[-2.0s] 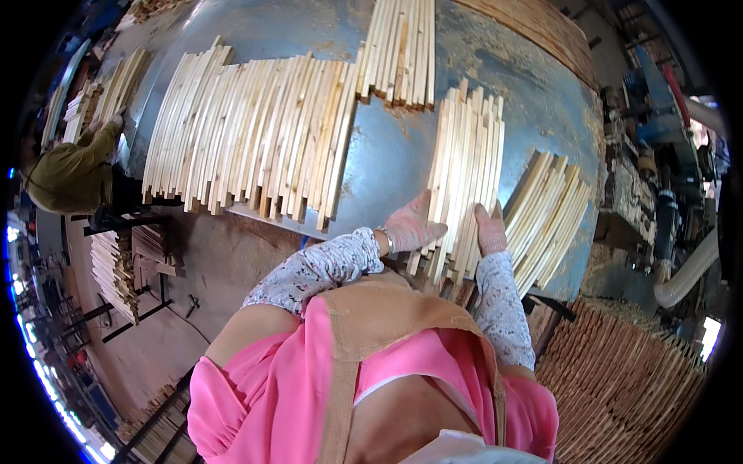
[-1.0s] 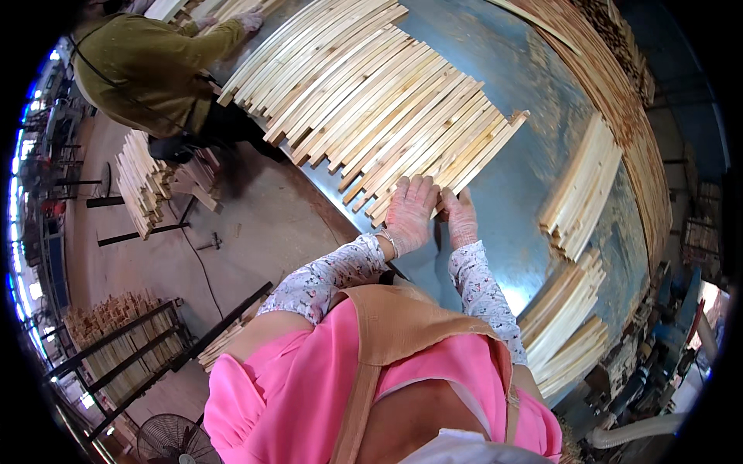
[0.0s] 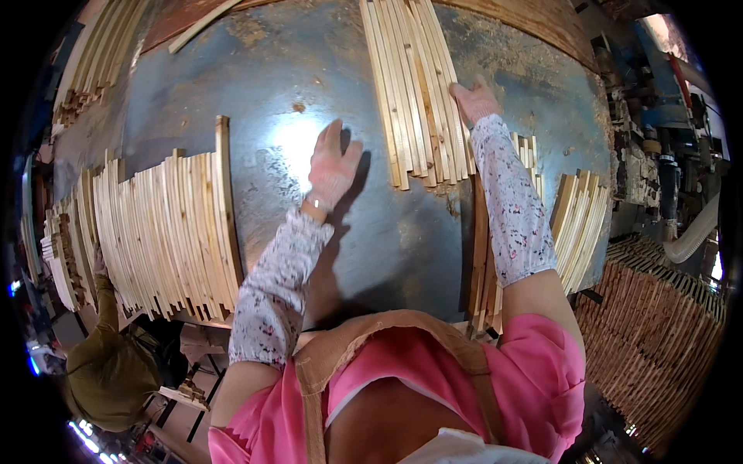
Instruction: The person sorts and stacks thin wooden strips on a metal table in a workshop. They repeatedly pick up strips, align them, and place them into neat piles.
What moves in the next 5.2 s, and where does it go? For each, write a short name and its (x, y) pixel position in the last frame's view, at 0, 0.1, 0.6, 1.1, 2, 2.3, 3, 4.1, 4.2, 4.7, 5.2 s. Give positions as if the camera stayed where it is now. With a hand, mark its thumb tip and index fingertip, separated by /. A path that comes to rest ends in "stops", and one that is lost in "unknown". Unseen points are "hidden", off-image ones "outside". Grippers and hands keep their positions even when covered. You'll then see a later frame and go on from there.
flat bundle of wooden strips: (418, 90) (414, 97) (370, 207) (364, 230) (344, 217) (351, 228) (363, 229) (414, 232) (411, 233) (448, 243) (441, 243)
left hand: (357, 144)/(339, 123) (377, 121)/(360, 105) (344, 232)/(329, 214) (349, 140)/(338, 133) (289, 203)/(267, 192) (306, 215)/(291, 214) (333, 214)/(311, 202) (380, 248)/(370, 225) (388, 248)/(375, 224) (425, 261)/(409, 230) (422, 256)/(407, 232)
right hand: (455, 88)/(478, 82) (442, 86)/(465, 82) (403, 217)/(410, 206) (395, 241)/(415, 209) (552, 209)/(559, 207) (554, 204)/(570, 194) (373, 207)/(404, 183) (453, 244)/(457, 224) (445, 250)/(455, 230) (465, 284)/(485, 291) (412, 142)/(418, 120)

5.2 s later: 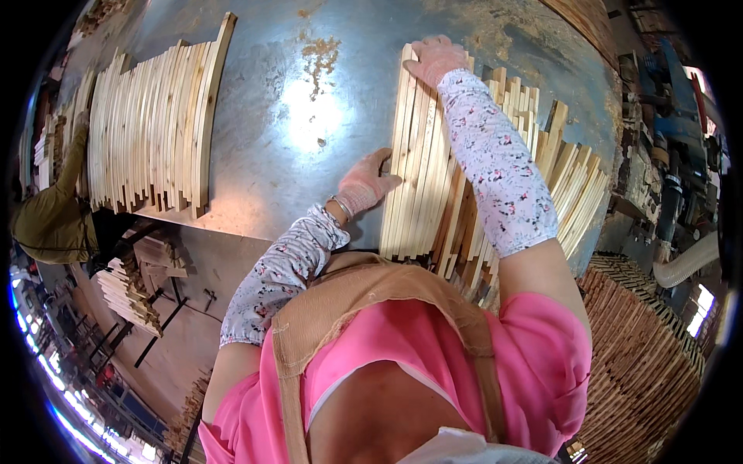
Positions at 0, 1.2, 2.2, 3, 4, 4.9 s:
flat bundle of wooden strips: (420, 157) (400, 114) stops
single wooden strip: hidden (593, 249) (524, 172) (502, 186) (364, 84) (364, 84)
left hand: (399, 177)/(388, 154) (514, 235)/(516, 212) (494, 220)/(486, 201) (501, 213)/(492, 184) (323, 181)/(304, 156) (229, 186)/(218, 163)
right hand: (409, 63)/(420, 48) (581, 237)/(590, 230) (535, 170)/(540, 161) (503, 179)/(498, 178) (543, 185)/(558, 181) (215, 128)/(237, 113)

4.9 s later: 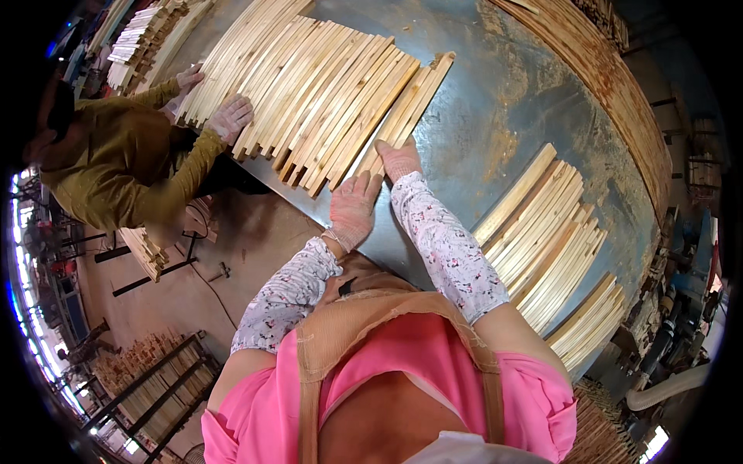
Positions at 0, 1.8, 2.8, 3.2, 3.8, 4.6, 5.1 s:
small bunch of wooden strips: hidden (313, 75) (321, 94) (304, 97) (289, 117) (400, 104) (427, 155)
brownish wooden strip: hidden hidden hidden hidden (319, 100) (430, 86) (435, 153)
left hand: (374, 203)/(375, 177) (305, 145)/(308, 145) (303, 174)/(305, 151) (299, 155)/(298, 148) (285, 177)/(286, 157) (387, 181)/(375, 155) (415, 225)/(397, 200)
right hand: (383, 142)/(402, 140) (353, 97)/(387, 86) (371, 43)/(382, 30) (365, 40)/(383, 35) (327, 77)/(361, 60) (460, 124)/(460, 104) (431, 197)/(431, 171)

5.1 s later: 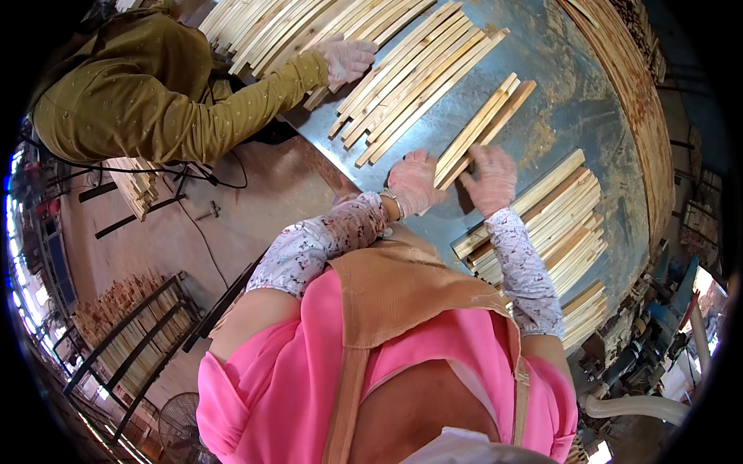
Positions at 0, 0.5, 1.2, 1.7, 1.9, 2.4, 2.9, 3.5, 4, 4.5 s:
small bunch of wooden strips: (476, 130) (486, 132) (488, 136) (472, 159) (472, 159) (472, 159) (482, 138) (505, 148) (573, 302) (564, 303)
brownish wooden strip: (490, 132) (494, 136) (497, 136) (480, 162) (480, 162) (480, 162) (489, 142) (514, 155) (575, 307) hidden
single wooden strip: hidden hidden hidden hidden (414, 73) (493, 83) (472, 109) (505, 146) (573, 301) hidden
left hand: (444, 195)/(429, 165) (441, 194)/(441, 164) (369, 158)/(364, 143) (363, 159)/(357, 147) (363, 156)/(357, 152) (460, 152)/(471, 128) (453, 146)/(440, 131) (439, 189)/(445, 160) (433, 175)/(431, 143) (455, 207)/(447, 178)
right hand: (466, 171)/(473, 146) (463, 149)/(498, 148) (466, 156)/(503, 154) (464, 43)/(486, 33) (467, 23)/(488, 25) (483, 90)/(476, 87) (465, 156)/(494, 158) (485, 173)/(505, 176) (563, 306)/(569, 317) (551, 301)/(562, 300)

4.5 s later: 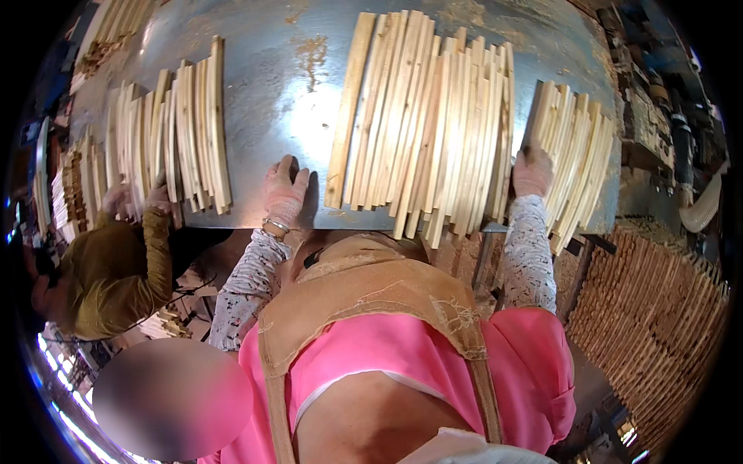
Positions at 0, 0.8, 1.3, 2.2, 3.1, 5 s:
wide row of wooden strips: (197, 133) (197, 133) (197, 133) (197, 133) (197, 133) (175, 100)
flat bundle of wooden strips: (383, 110) (343, 114) (331, 102) stops
uneven bundle of wooden strips: (464, 137) (421, 128) (413, 118) stops
single wooden strip: (349, 110) (314, 111) hidden hidden hidden hidden
broken wooden strip: hidden (459, 121) (472, 113) (351, 88) outside outside
left hand: (307, 172)/(288, 159) (321, 166)/(317, 156) (352, 156)/(331, 130) (364, 138)/(354, 130) (261, 189)/(238, 186) (160, 128)/(172, 110)
right hand: (516, 151)/(530, 139) (454, 121)/(463, 116) (483, 116)/(485, 110) (437, 143)/(445, 126) (484, 89)/(500, 79) (210, 113)/(210, 85)

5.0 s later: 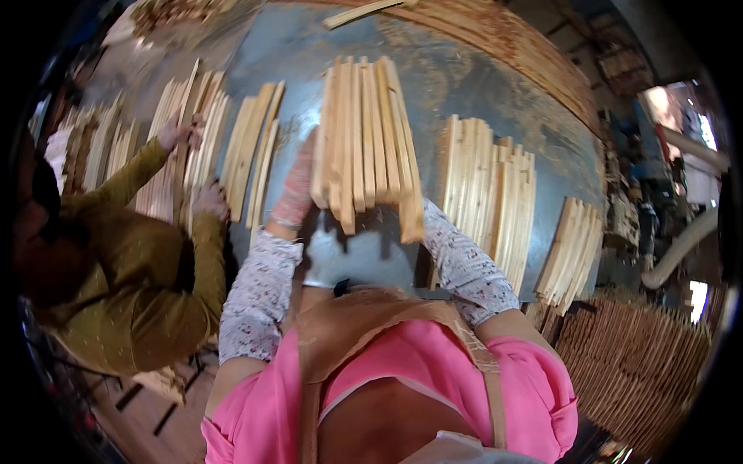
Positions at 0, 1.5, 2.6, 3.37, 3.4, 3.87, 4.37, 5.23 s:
wide row of wooden strips: (366, 139) (374, 197) (313, 201) (313, 201) (313, 201) (323, 199) (312, 183) (430, 219)
flat bundle of wooden strips: (467, 186) (459, 200) (371, 182) (369, 183) (369, 183) (373, 183) (348, 182) (435, 211)
uneven bundle of wooden strips: (513, 215) (508, 216) (445, 188) (445, 195) (445, 195) (445, 196) (419, 196) (473, 218)
small pile of wooden strips: (571, 253) (571, 253) (571, 253) (571, 253) (571, 253) (571, 253) (571, 253) (556, 242)
left hand: (324, 158)/(332, 142) (344, 215)/(332, 207) (254, 191)/(242, 181) (259, 213)/(243, 200) (262, 218)/(246, 203) (290, 217)/(257, 216) (286, 218)/(257, 213) (528, 267)/(520, 248)
right hand: (380, 169)/(387, 139) (533, 217)/(525, 215) (470, 182)/(457, 187) (455, 195)/(453, 185) (456, 194)/(454, 185) (464, 184)/(454, 183) (422, 187)/(423, 180) (583, 261)/(580, 261)

